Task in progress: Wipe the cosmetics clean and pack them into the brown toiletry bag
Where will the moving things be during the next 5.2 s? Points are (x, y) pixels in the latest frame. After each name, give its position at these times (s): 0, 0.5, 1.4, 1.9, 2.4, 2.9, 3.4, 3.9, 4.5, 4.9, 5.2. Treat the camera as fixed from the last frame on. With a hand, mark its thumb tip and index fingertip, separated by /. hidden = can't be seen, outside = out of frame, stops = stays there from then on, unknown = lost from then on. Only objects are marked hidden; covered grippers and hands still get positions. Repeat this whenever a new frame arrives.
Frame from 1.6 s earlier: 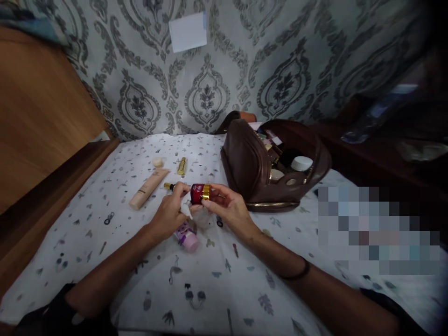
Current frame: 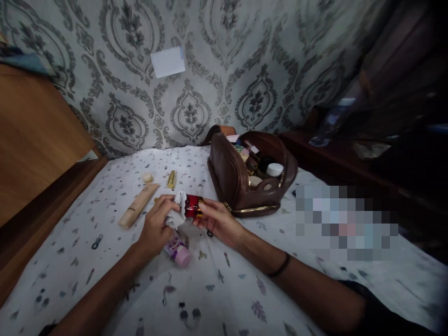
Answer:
red jar with gold lid: (194, 207) (233, 168) (253, 151) (251, 157) (252, 161) stops
white wipe: (176, 211) (172, 217) (179, 221) (183, 223) (182, 223) (173, 223) (173, 222) (173, 220) (182, 218) stops
left hand: (168, 224)/(179, 214) (174, 209)/(171, 206) (184, 210)/(178, 212) (189, 217)/(182, 216) (188, 216)/(182, 214) (177, 219)/(171, 215) unknown
right hand: (197, 205)/(192, 205) (234, 186)/(235, 154) (251, 162)/(250, 156) (252, 169)/(251, 161) (254, 163)/(253, 155) (271, 204)/(264, 205) (281, 223)/(262, 221) (276, 218)/(266, 215) (248, 171)/(246, 176) (242, 180)/(232, 179) (241, 183)/(237, 187)

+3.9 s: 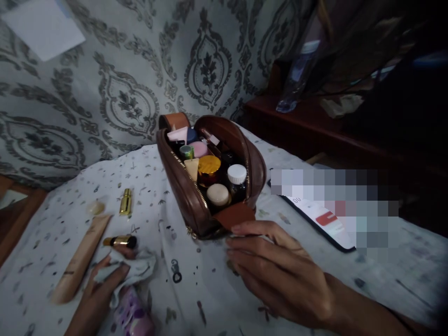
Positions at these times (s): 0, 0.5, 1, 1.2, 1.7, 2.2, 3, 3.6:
white wipe: (127, 270) (130, 274) (129, 277) (130, 277) (130, 278) (131, 276) (131, 276) (158, 225)
left hand: (132, 261)/(128, 259) (131, 266)/(132, 260) (132, 269)/(133, 263) (133, 271)/(132, 266) (132, 269)/(130, 261) (131, 265)/(133, 257) (134, 269)/(134, 261) (142, 229)/(188, 176)
right hand: (241, 262)/(226, 265) (195, 191)/(196, 198) (191, 206)/(180, 204) (195, 204)/(193, 210) (206, 202)/(197, 212) (205, 201)/(194, 197) (206, 193)/(198, 195) (263, 244)/(238, 236)

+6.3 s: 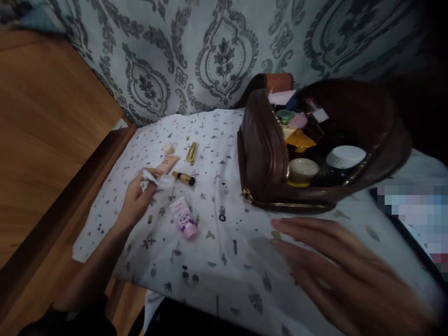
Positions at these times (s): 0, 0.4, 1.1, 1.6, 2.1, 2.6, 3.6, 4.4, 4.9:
white wipe: (158, 182) (169, 203) (160, 193) (158, 186) (181, 184) (179, 199) (187, 187) (197, 204) (252, 185)
slim gold and black bottle: (184, 177) (184, 177) (185, 180) (186, 185) (194, 196) (191, 194) (201, 182) (245, 201) outside
left hand: (156, 182)/(161, 175) (162, 208)/(176, 194) (161, 193)/(167, 186) (158, 182)/(162, 172) (188, 175)/(185, 188) (179, 172)/(183, 188) (180, 192)/(194, 180) (201, 190)/(205, 192) (228, 175)/(290, 153)

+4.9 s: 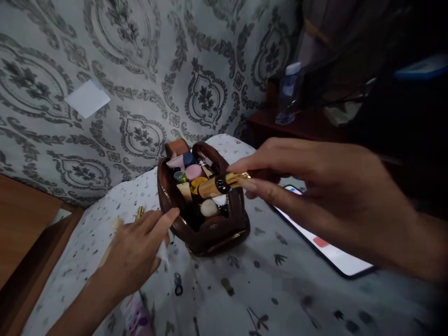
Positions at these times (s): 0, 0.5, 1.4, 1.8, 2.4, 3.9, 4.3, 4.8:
white wipe: (162, 252) (160, 251) (149, 254) (102, 307) outside (107, 325) (81, 312) (119, 316)
slim gold and black bottle: (221, 184) (177, 189) hidden hidden hidden hidden hidden hidden
white and purple tube with pink cap: (137, 317) (137, 317) (137, 317) (137, 317) (146, 332) (134, 307) (125, 313) (133, 315)
left hand: (146, 247)/(179, 211) (154, 234)/(180, 210) (141, 252)/(157, 221) (95, 288)/(109, 270) outside/(140, 306) (117, 313)/(119, 316) (84, 313)/(93, 302) (129, 328)/(129, 292)
right hand: (242, 178)/(224, 179) (177, 188)/(178, 194) (186, 207)/(193, 217) (173, 330)/(180, 331) outside/(146, 316) (129, 310)/(143, 312) (123, 322)/(142, 309) (113, 329)/(141, 325)

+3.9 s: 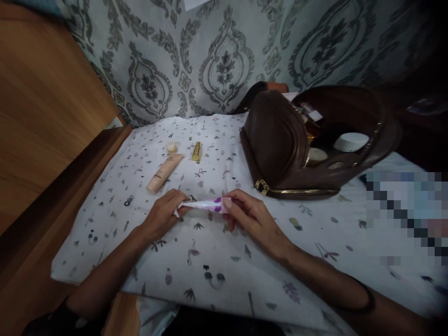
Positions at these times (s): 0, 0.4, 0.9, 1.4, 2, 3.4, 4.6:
white wipe: (178, 208) (168, 188) (194, 206) (184, 202) (178, 193) (266, 206) (313, 191)
white and purple tube with pink cap: (206, 205) (206, 204) (211, 208) (208, 204) (207, 205) (345, 144) (334, 152)
left hand: (190, 204)/(187, 207) (174, 189)/(174, 187) (204, 216)/(202, 194) (201, 204)/(197, 193) (185, 193)/(191, 185) (274, 196)/(286, 197) (300, 189)/(361, 174)
right hand: (222, 201)/(222, 210) (217, 206)/(220, 208) (219, 204)/(227, 215) (223, 200)/(226, 210) (226, 196)/(230, 211) (371, 180)/(359, 172) (353, 143)/(366, 151)

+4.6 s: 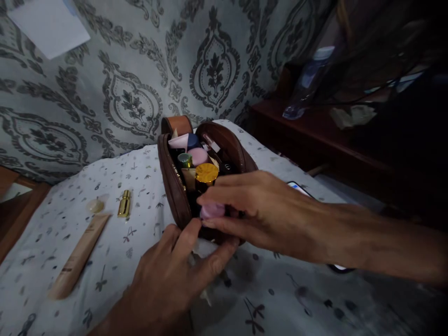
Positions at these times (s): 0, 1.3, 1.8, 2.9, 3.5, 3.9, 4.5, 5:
white wipe: (199, 271) (97, 212) (89, 217) (137, 325) (129, 321) (139, 321) (125, 310) (132, 312)
small round cream jar: (96, 205) hidden hidden hidden hidden hidden (169, 241) (169, 252)
left hand: (197, 259)/(232, 238) (87, 203)/(92, 197) (91, 209)/(90, 199) (122, 309)/(129, 284) (115, 294)/(117, 267) (127, 314)/(131, 275) (100, 293)/(113, 273) (131, 311)/(141, 272)
right hand: (207, 220)/(217, 227) (115, 320)/outside (115, 280)/(126, 270) (125, 298)/(131, 276) (128, 326)/(128, 287) (129, 305)/(142, 266) (116, 335)/(135, 287) (137, 314)/(140, 313)

